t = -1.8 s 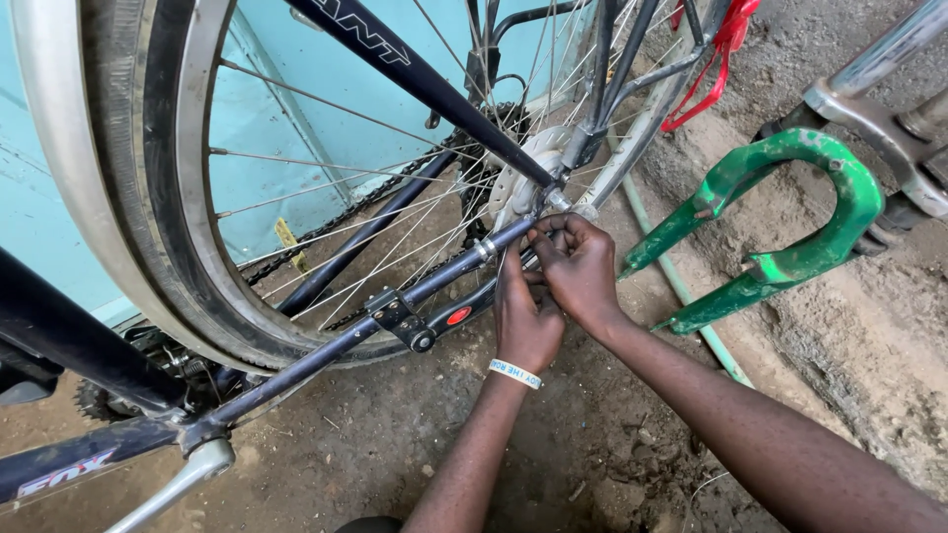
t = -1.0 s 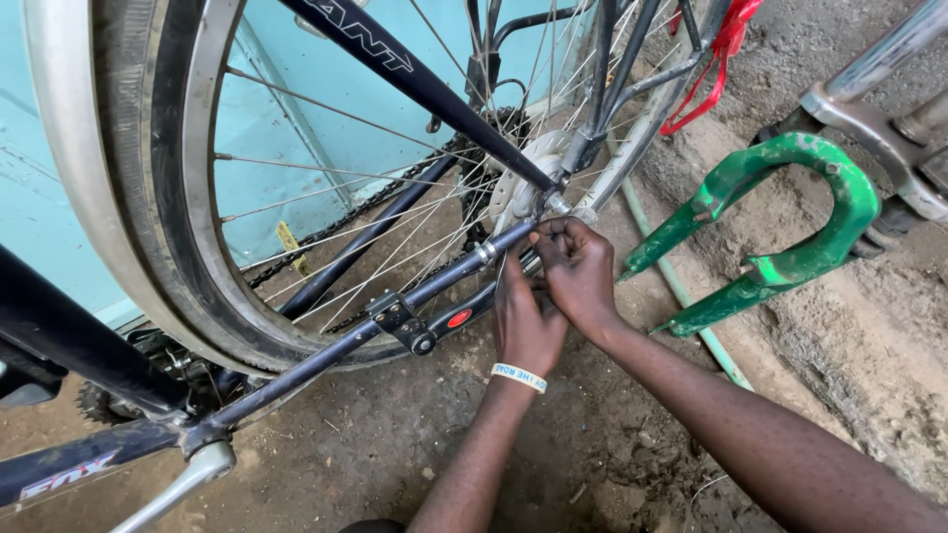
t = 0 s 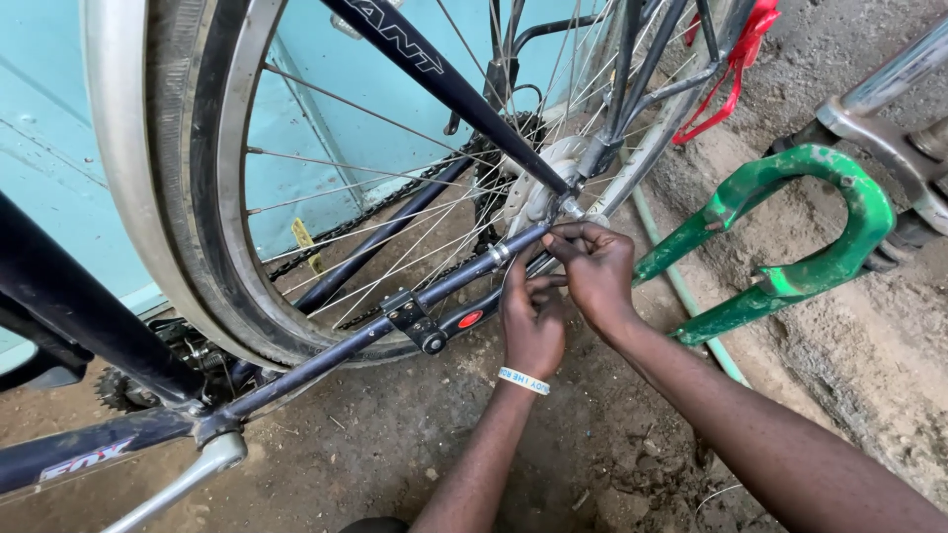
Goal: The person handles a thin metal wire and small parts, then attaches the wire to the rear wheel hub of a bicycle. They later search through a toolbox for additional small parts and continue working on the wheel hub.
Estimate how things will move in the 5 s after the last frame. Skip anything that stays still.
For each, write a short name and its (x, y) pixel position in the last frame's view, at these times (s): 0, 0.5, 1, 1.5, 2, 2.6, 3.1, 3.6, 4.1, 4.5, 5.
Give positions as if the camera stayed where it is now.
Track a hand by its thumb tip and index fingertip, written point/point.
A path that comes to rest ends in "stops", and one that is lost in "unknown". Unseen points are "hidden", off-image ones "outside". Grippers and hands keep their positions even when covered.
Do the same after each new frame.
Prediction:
right hand: (545, 234)/(546, 230) (548, 239)/(549, 233) (547, 247)/(548, 234) (548, 242)/(547, 237) (546, 243)/(547, 241) (545, 247)/(549, 239) (547, 244)/(548, 240) (550, 241)/(548, 240) (553, 247)/(552, 237) (546, 243)/(558, 255) (549, 239)/(554, 233)

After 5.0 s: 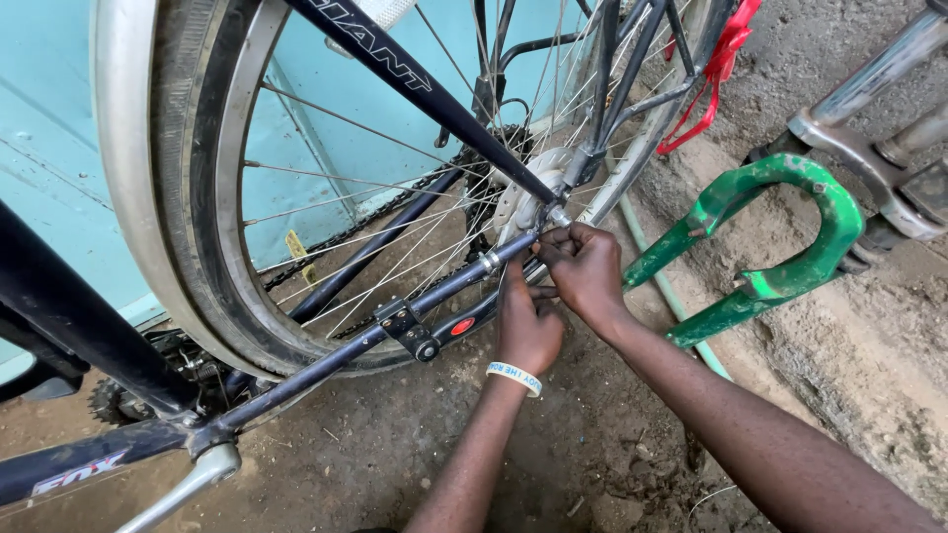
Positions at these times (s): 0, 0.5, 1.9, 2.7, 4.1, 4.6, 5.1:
left hand: (539, 311)/(523, 254) (543, 311)/(520, 249) (564, 290)/(525, 257) (560, 284)/(516, 241) (529, 262)/(523, 244) (539, 257)/(525, 239) (544, 249)/(528, 232)
right hand: (539, 246)/(543, 241) (535, 246)/(537, 237) (556, 235)/(562, 240) (535, 237)/(547, 242) stops

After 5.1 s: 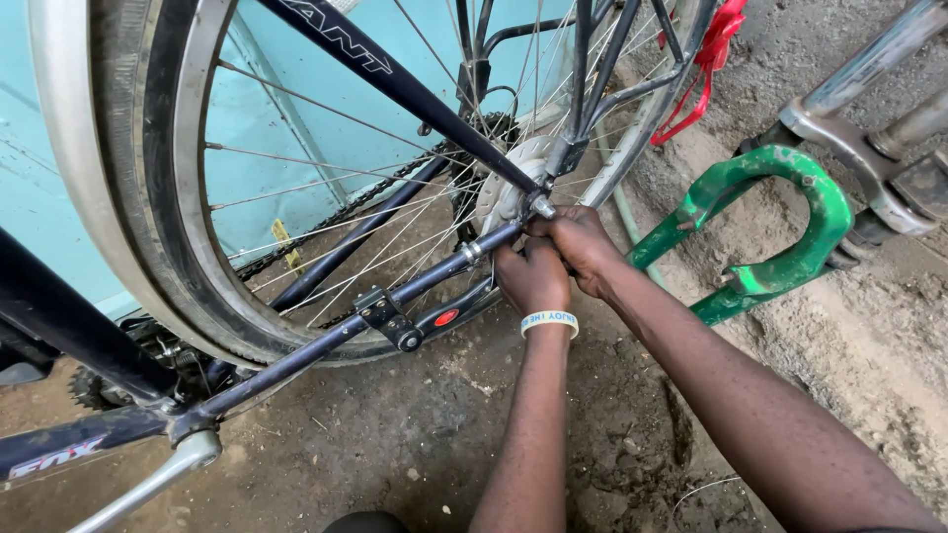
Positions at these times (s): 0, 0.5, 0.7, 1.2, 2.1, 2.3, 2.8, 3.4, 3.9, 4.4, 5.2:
left hand: (534, 245)/(519, 227) (533, 263)/(535, 252) (551, 276)/(509, 239) (491, 402)/(480, 383) unknown
right hand: (532, 230)/(532, 232) (536, 240)/(536, 240) (543, 243)/(541, 238) (572, 390)/(567, 376) unknown

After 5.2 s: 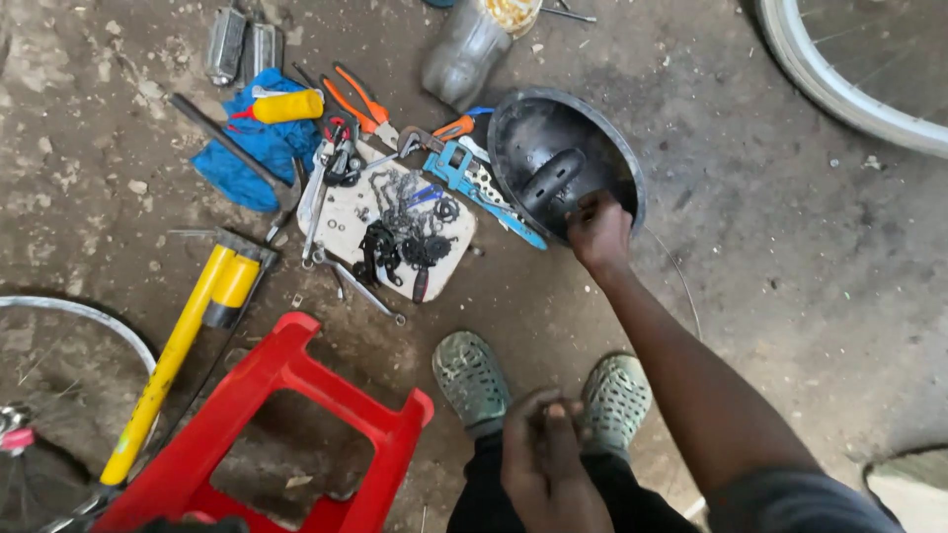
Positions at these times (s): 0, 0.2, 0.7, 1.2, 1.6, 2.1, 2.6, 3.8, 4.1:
small silver bolt: hidden hidden hidden (534, 376) (568, 382) (630, 398) outside hidden hidden
small round metal nut: hidden hidden hidden (600, 243) (670, 344) (776, 410) outside hidden hidden
left hand: (551, 408)/(560, 395) (540, 392)/(544, 382) (536, 387)/(545, 384) (531, 382)/(526, 372) (557, 380)/(563, 374) (632, 407)/(625, 396) outside (594, 423)/(603, 419) (554, 397)/(568, 395)
right hand: (570, 213)/(580, 208) (563, 205)/(561, 200) (570, 199)/(564, 196) (608, 249)/(606, 248) (679, 356)/(681, 335) (786, 416)/(770, 420) outside (565, 268)/(569, 270) (538, 275)/(530, 275)

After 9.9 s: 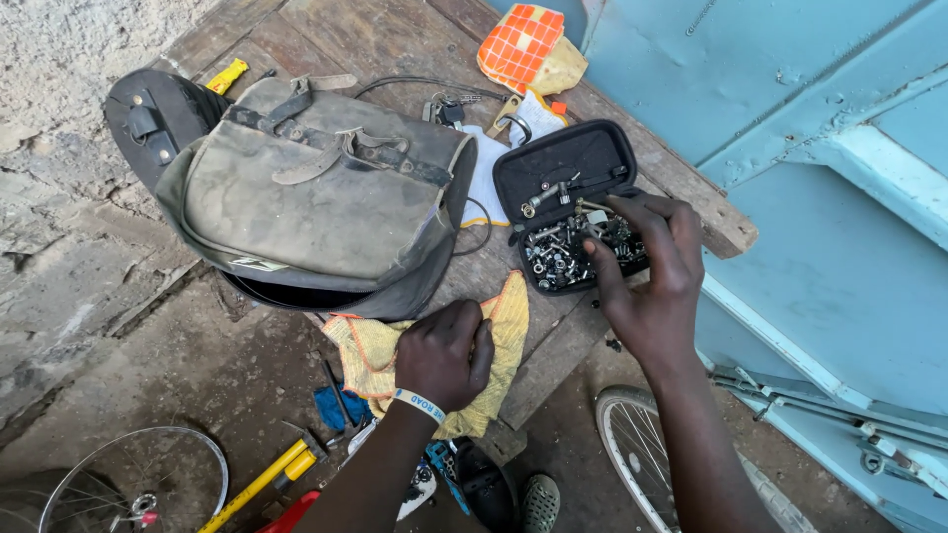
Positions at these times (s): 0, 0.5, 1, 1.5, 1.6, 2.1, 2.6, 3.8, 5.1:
right hand: (587, 231)/(613, 193) (542, 272)/(545, 267) (568, 254)/(569, 248) (548, 252)/(550, 246) (566, 252)/(562, 247) (613, 282)/(556, 256) (599, 290)/(553, 268) (597, 273)/(577, 254) (588, 243)/(601, 226)

